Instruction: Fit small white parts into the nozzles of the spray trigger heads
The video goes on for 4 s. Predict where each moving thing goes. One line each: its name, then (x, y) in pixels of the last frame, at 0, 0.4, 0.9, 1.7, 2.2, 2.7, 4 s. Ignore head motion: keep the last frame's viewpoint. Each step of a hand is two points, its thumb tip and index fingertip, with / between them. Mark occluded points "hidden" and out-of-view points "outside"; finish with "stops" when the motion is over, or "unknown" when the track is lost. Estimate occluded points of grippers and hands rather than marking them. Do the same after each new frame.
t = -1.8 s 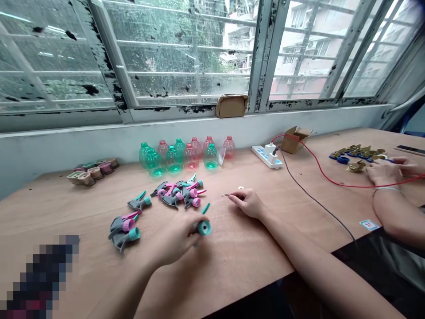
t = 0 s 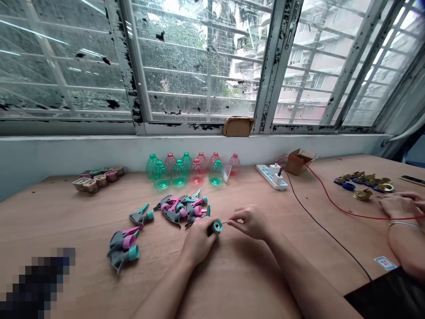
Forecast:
thin metal pick tool: (225, 222) (226, 228) (226, 229) (222, 223) (222, 225) (223, 224) (253, 206)
small white round gasket: (218, 227) (220, 229) (219, 230) (214, 226) (216, 228) (215, 227) (245, 208)
right hand: (228, 223)/(229, 226) (231, 226)/(237, 231) (228, 229)/(231, 232) (225, 223)/(227, 228) (224, 226)/(225, 228) (224, 225)/(226, 229) (254, 208)/(258, 213)

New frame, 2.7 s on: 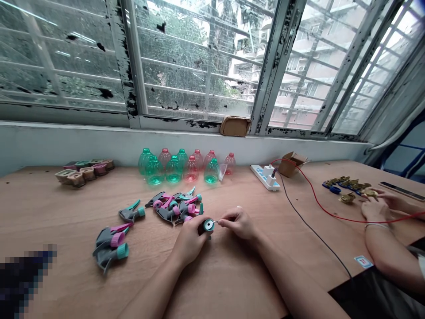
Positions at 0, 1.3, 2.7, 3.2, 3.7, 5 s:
thin metal pick tool: (217, 222) (246, 205) (240, 197) (219, 204) (219, 204) (218, 222)
grey and teal spray trigger head: (207, 226) (209, 227) (212, 227) (173, 210) hidden (143, 231)
grey and pink spray trigger head: (166, 213) (166, 213) (166, 213) (164, 210) (162, 207) (204, 224)
small white round gasket: (209, 225) (239, 207) stops
left hand: (210, 231)/(215, 224) (209, 234)/(217, 227) (211, 234)/(219, 222) (173, 218)/(179, 208) (167, 210)/(165, 209) (207, 230)/(214, 219)
right hand: (218, 223)/(220, 227) (247, 207)/(252, 212) (242, 196)/(244, 201) (222, 208)/(218, 208) (224, 208)/(221, 209) (223, 223)/(220, 224)

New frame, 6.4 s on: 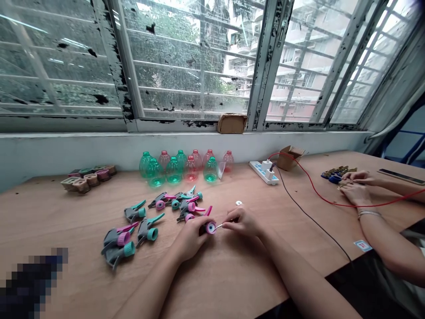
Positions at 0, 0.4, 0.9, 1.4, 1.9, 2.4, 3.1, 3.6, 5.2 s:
thin metal pick tool: (219, 226) (218, 223) (217, 220) (215, 224) (237, 200) (243, 201) (243, 199) (247, 199) (219, 203)
grey and pink spray trigger head: (208, 227) (208, 226) (206, 225) (209, 226) (208, 224) (207, 224) (208, 224) (208, 224) (138, 224)
small white round gasket: (211, 228) (210, 226) (208, 224) (211, 226) (235, 200) (238, 202) (239, 202) (243, 202) hidden
left hand: (209, 233)/(218, 225) (211, 230)/(216, 223) (211, 231)/(213, 224) (213, 233)/(216, 225) (211, 232)/(215, 224) (211, 231)/(215, 223) (211, 231)/(216, 224) (210, 232)/(216, 225) (155, 201)/(163, 199)
right hand: (222, 225)/(222, 228) (221, 224)/(221, 227) (220, 220)/(220, 225) (216, 227)/(215, 228) (237, 202)/(238, 206) (245, 201)/(247, 205) (245, 199)/(249, 201) (250, 198)/(254, 201) (224, 204)/(222, 206)

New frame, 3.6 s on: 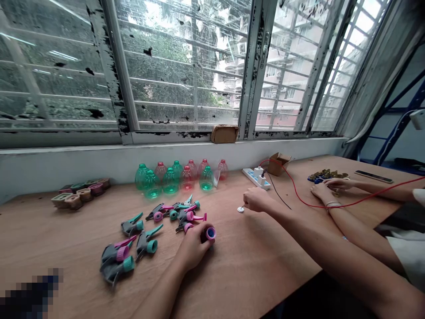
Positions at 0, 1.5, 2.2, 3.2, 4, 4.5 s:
thin metal pick tool: (244, 206) (218, 211) (219, 208) (220, 226) (221, 230) (221, 230)
grey and pink spray trigger head: (209, 233) (136, 239) stops
grey and pink spray trigger head: (157, 214) (159, 212) (199, 210) (210, 231) stops
small white round gasket: hidden hidden (200, 210) (213, 232) stops
left hand: (210, 240)/(216, 233) (154, 213)/(162, 211) (203, 215)/(201, 212) (215, 235)/(216, 234) stops
right hand: (247, 205)/(250, 207) (222, 212)/(220, 214) (223, 210)/(221, 212) (224, 226)/(223, 228) (223, 229)/(226, 233) (223, 229)/(229, 233)

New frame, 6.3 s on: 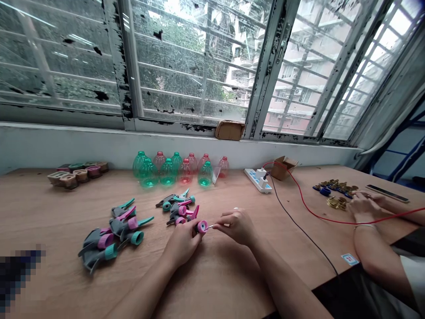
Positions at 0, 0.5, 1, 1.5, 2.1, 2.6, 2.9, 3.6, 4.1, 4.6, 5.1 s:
thin metal pick tool: (211, 227) (211, 227) (211, 225) (208, 221) (207, 225) (211, 223) (239, 204) (242, 210) (240, 207) (237, 205) (216, 200)
small white round gasket: (203, 227) (203, 227) (202, 227) (200, 223) (203, 227) (208, 223) (237, 203) (237, 209) (236, 211) (235, 211) hidden
right hand: (213, 226)/(217, 229) (213, 226)/(216, 228) (215, 224)/(217, 227) (213, 221)/(214, 225) (208, 225)/(208, 229) (213, 224)/(212, 226) (240, 205)/(240, 212) (243, 209)/(248, 215) (240, 207)/(244, 209) (239, 205)/(242, 206) (219, 201)/(220, 203)

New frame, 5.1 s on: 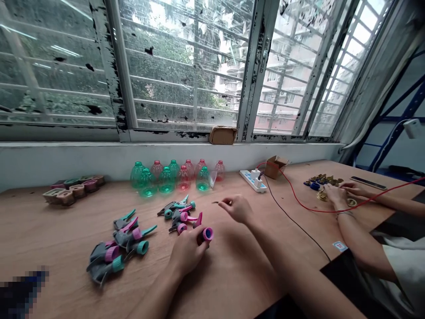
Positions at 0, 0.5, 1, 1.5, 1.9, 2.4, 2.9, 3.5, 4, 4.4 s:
thin metal pick tool: (216, 203) (212, 211) (214, 210) (212, 211) (214, 209) (213, 225) (214, 227) (216, 233) (215, 232) (212, 230)
grey and pink spray trigger head: (205, 234) (149, 212) (151, 224) stops
grey and pink spray trigger head: (179, 227) (179, 227) (179, 227) (184, 227) (204, 225) (202, 231) (204, 232) (207, 233) (205, 233) (203, 231)
left hand: (207, 238)/(209, 237) (149, 218)/(147, 215) (173, 222)/(182, 210) (177, 221)/(186, 206) (204, 231)/(209, 219) (205, 237)/(211, 227) (206, 238)/(211, 229) (208, 240)/(217, 231) (207, 240)/(215, 231) (207, 237)/(211, 231)
right hand: (219, 203)/(220, 206) (216, 213)/(214, 215) (217, 212)/(216, 215) (217, 213)/(215, 216) (218, 212)/(216, 213) (216, 226)/(215, 228) (217, 227)/(218, 229) (218, 231)/(222, 235) (217, 232)/(220, 235) (215, 230)/(216, 232)

